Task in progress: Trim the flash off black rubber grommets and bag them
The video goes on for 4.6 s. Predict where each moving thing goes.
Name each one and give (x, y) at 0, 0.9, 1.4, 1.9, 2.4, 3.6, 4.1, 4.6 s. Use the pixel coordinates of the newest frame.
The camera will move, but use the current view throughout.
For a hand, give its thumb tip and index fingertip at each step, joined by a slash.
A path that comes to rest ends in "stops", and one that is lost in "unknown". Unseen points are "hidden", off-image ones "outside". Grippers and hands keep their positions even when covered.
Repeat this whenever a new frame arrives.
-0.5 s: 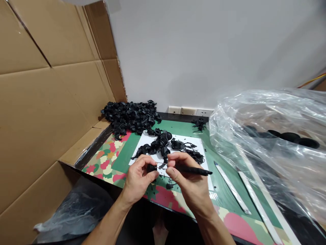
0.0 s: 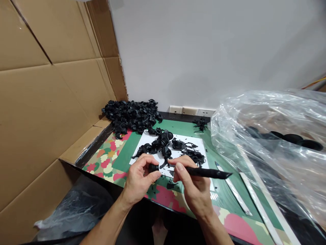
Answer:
black-handled trimming knife: (200, 172) (191, 167) (191, 169) (189, 163) (193, 165) (186, 162) (184, 164) (183, 166)
left hand: (161, 172)/(158, 166) (162, 175)/(156, 165) (162, 173)/(157, 164) (163, 172)/(158, 166) (159, 169)/(155, 163) stops
right hand: (178, 164)/(170, 165) (172, 165)/(167, 168) (171, 167)/(166, 168) (172, 165)/(167, 171) (176, 163)/(169, 165) (167, 159)/(163, 162) (165, 161)/(161, 165) (163, 163)/(160, 166)

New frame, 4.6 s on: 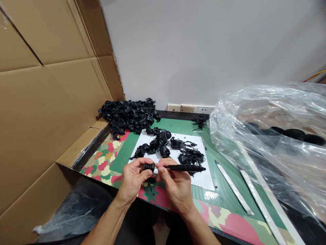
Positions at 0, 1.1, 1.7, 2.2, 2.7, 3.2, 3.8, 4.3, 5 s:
black ribbed rubber grommet: (150, 167) (152, 167) (153, 163) (158, 165) (169, 167) (192, 171) (197, 164) (151, 154) (146, 157)
black-handled trimming knife: (180, 167) (184, 166) (179, 164) (194, 165) (208, 168) (258, 178) (253, 190) (188, 150) (174, 154)
left hand: (155, 170)/(152, 163) (157, 171)/(155, 162) (157, 168)/(157, 160) (162, 169)/(161, 161) (173, 170)/(173, 163) (196, 176)/(195, 166) (202, 169)/(202, 162) (155, 158)/(154, 151) (149, 161)/(149, 155)
right hand: (160, 166)/(157, 168) (164, 165)/(161, 166) (171, 163)/(165, 172) (174, 162)/(170, 163) (185, 166)/(180, 168) (224, 170)/(218, 169) (220, 167)/(217, 167) (169, 149)/(167, 149) (158, 154)/(156, 154)

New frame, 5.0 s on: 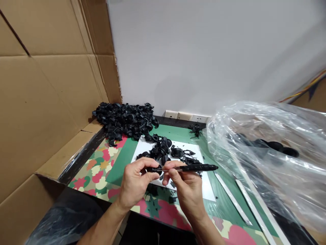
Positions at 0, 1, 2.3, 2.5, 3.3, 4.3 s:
black ribbed rubber grommet: (154, 170) (173, 173) (172, 177) (171, 174) (173, 176) (175, 178)
black-handled trimming knife: (188, 168) (215, 174) (214, 182) (203, 176) (204, 171) (205, 176)
left hand: (157, 174)/(158, 168) (175, 178)/(179, 169) (176, 181)/(180, 175) (173, 177)/(179, 174) (177, 181)/(177, 173) (177, 183)/(178, 175)
right hand: (170, 168)/(167, 168) (194, 171)/(187, 171) (190, 177)/(185, 178) (195, 176)/(186, 183) (190, 173)/(186, 179) (187, 177)/(182, 178)

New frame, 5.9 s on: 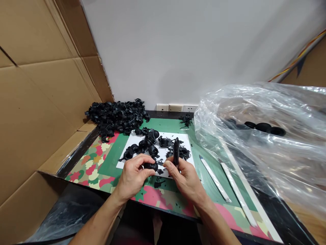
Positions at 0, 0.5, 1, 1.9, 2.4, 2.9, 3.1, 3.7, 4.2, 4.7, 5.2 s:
black ribbed rubber grommet: (151, 166) (152, 166) (151, 167) (150, 167) (148, 167) (148, 166) (150, 164) (149, 163) (153, 162) stops
black-handled trimming knife: (176, 157) (162, 168) (156, 176) (162, 172) (157, 172) (178, 158) (179, 159) (166, 164) (171, 164) stops
left hand: (152, 169)/(155, 164) (155, 170)/(158, 167) (154, 169)/(157, 168) (155, 169)/(154, 168) (150, 168)/(153, 168) (152, 170)/(151, 163) (153, 170)/(151, 159) (150, 169)/(150, 156) (149, 164)/(150, 156) (155, 166)/(151, 160) (147, 159)/(149, 161)
right hand: (166, 161)/(166, 169) (164, 168)/(158, 170) (164, 165)/(160, 168) (163, 170)/(158, 173) (166, 162)/(162, 166) (168, 158)/(170, 165) (167, 160)/(170, 164) (153, 163)/(153, 166) (157, 162)/(159, 164) stops

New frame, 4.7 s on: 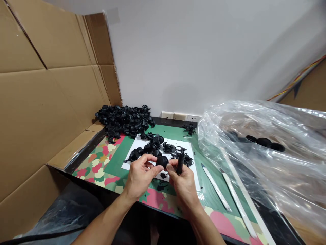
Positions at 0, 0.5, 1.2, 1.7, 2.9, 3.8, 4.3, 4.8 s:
black ribbed rubber grommet: (162, 162) (161, 161) (156, 164) (158, 165) (157, 166) (159, 170) (158, 177) (158, 171)
black-handled trimming knife: (179, 167) (177, 166) (182, 168) (178, 170) (196, 167) (193, 164) (205, 172) (193, 171)
left hand: (162, 167)/(158, 162) (155, 159)/(156, 162) (157, 170)/(160, 157) (164, 172)/(160, 160) (160, 170)/(161, 165) (161, 172)/(164, 168) (161, 179)/(164, 178) (161, 175)/(161, 171)
right hand: (165, 163)/(167, 167) (163, 162)/(165, 166) (167, 164)/(165, 163) (162, 165)/(163, 170) (188, 165)/(178, 162) (182, 163)/(177, 165) (186, 161)/(184, 163) (183, 169)/(177, 169)

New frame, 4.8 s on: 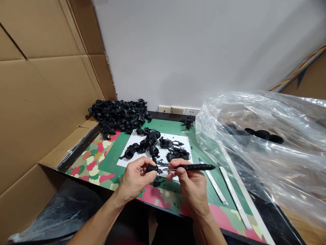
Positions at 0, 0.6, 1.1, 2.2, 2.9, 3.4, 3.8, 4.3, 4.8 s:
black-handled trimming knife: (188, 167) (184, 174) (182, 165) (183, 169) (183, 163) (181, 165) (181, 165) (180, 164) (186, 164)
left hand: (156, 173)/(156, 168) (153, 170)/(154, 164) (153, 170)/(152, 161) (152, 169)/(151, 163) (152, 169)/(152, 165) (152, 170)/(152, 163) (153, 171)/(153, 163) (154, 170)/(155, 165) (154, 168)/(152, 160)
right hand: (178, 166)/(172, 166) (169, 170)/(166, 167) (168, 164)/(165, 163) (167, 168)/(163, 167) (169, 164)/(164, 168) (167, 164)/(164, 163) (167, 164)/(163, 164) (170, 161)/(164, 163) (179, 161)/(171, 162)

